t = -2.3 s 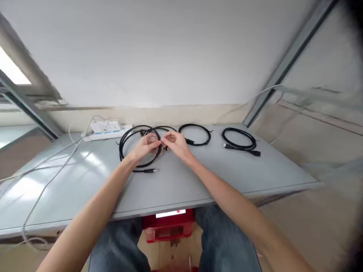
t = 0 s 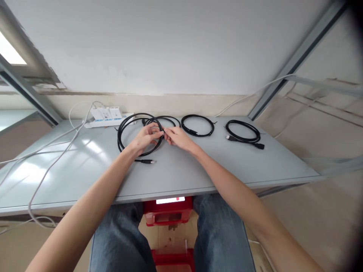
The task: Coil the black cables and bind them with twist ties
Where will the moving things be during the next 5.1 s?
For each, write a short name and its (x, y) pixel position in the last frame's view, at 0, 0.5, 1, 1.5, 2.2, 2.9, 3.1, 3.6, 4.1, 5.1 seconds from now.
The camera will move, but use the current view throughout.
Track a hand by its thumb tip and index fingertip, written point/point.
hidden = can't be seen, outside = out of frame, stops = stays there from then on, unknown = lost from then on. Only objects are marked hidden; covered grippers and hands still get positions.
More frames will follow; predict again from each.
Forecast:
thick black coiled cable: (140, 135) (142, 138) (141, 134) (141, 131) (144, 136) (144, 138) (144, 139) (147, 139) (145, 140) (149, 139)
black twist tie: (164, 133) (164, 132) (165, 134) (165, 134) (167, 130) (186, 131) (194, 140) (206, 151) (215, 145) (215, 145)
left hand: (169, 136)/(160, 131) (169, 134)/(162, 132) (169, 133)/(161, 131) (171, 136)/(162, 132) (169, 138)/(166, 136) (166, 142)/(159, 146) (164, 142)/(158, 145) (169, 142)/(159, 149) (172, 148)/(162, 145) (136, 130)/(136, 127)
right hand: (163, 129)/(166, 139) (162, 130)/(166, 137) (164, 130)/(167, 137) (161, 135)/(167, 136) (172, 129)/(168, 132) (185, 127)/(186, 127) (196, 141)/(194, 144) (213, 149)/(209, 149) (203, 149)/(201, 143) (166, 127)/(160, 120)

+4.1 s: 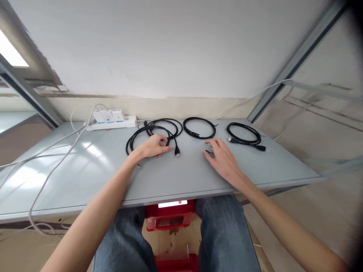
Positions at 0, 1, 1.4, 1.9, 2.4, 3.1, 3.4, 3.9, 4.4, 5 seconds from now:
thick black coiled cable: (149, 143) (151, 141) (153, 145) (166, 165) (167, 165) (168, 164) (168, 166) (167, 164) (170, 164) (171, 162)
left hand: (176, 150)/(166, 148) (138, 132)/(139, 130) (149, 131)/(144, 129) (169, 146)/(161, 134) (171, 146)/(165, 138) (170, 143)/(167, 140) (171, 147)/(165, 147) (172, 147)/(165, 144) (169, 147)/(163, 141) (167, 145)/(164, 139)
right hand: (206, 151)/(204, 145) (169, 130)/(164, 123) (166, 129)/(162, 123) (160, 134)/(167, 138) (164, 134)/(168, 138) (165, 135)/(165, 136) (162, 139)/(166, 140) (165, 138)/(164, 140) (162, 140)/(168, 140) (164, 138)/(165, 139)

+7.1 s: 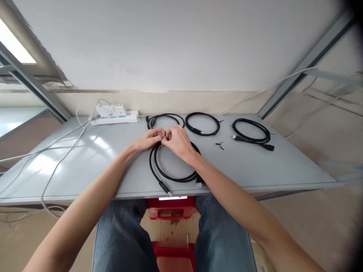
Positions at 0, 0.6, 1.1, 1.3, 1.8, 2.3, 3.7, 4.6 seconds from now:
thick black coiled cable: (175, 161) (174, 159) (174, 160) (173, 159) (173, 159) (171, 155) (137, 154) (111, 153)
black twist tie: (165, 134) (163, 134) (165, 136) (165, 135) (165, 135) (169, 132) (222, 147) (224, 148)
left hand: (166, 140)/(162, 139) (167, 140)/(162, 137) (167, 142)/(163, 140) (167, 141)/(162, 138) (165, 142)/(162, 138) (167, 137)/(163, 126) (130, 137)/(129, 136) (154, 130)/(163, 126)
right hand: (165, 139)/(167, 140) (165, 137)/(166, 139) (166, 140)/(168, 140) (167, 138)/(167, 140) (167, 139)/(165, 139) (171, 130)/(170, 132) (226, 147)/(222, 146) (171, 142)/(158, 137)

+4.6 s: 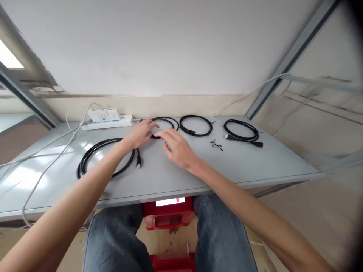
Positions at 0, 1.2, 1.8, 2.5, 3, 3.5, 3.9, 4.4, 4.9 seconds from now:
left hand: (150, 132)/(158, 128) (149, 141)/(160, 136) (151, 134)/(159, 135) (152, 139)/(158, 138) (158, 142)/(159, 142) (159, 141)/(160, 143) (157, 140)/(161, 142) (161, 138)/(162, 139) (159, 137)/(165, 137)
right hand: (167, 142)/(154, 138) (184, 192)/(180, 189) unknown

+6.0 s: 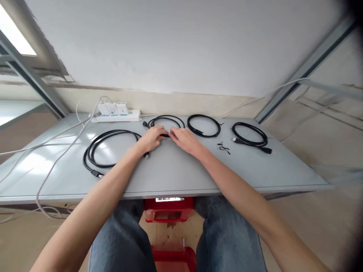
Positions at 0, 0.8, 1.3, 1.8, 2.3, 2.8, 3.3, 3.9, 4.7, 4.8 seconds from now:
left hand: (164, 136)/(169, 138) (164, 139)/(171, 140) (163, 138)/(170, 138) (164, 139)/(169, 141) (168, 140)/(169, 141) stops
right hand: (171, 135)/(170, 137) (173, 136)/(173, 139) (171, 135)/(173, 139) (177, 137)/(176, 139) (172, 138)/(173, 143) (172, 136)/(170, 137) (175, 138)/(174, 143) (176, 139)/(171, 143) (183, 138)/(177, 136) (182, 137)/(178, 137)

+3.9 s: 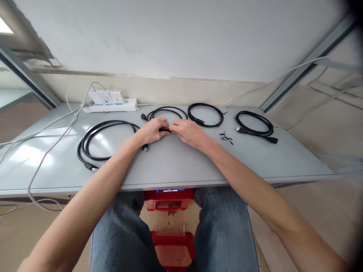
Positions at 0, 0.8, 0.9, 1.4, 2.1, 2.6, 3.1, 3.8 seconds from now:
left hand: (169, 133)/(168, 135) (170, 130)/(170, 131) (170, 130)/(171, 130) (169, 128)/(170, 128) (171, 128)/(171, 130) (170, 124)/(171, 126) (172, 125)/(176, 121) (171, 126)/(173, 124)
right hand: (176, 129)/(171, 134) (184, 128)/(177, 127) (183, 128)/(178, 128) (180, 124)/(179, 132) (178, 125)/(176, 127) (180, 118)/(180, 126) (179, 120)/(180, 124) (181, 124)/(176, 126)

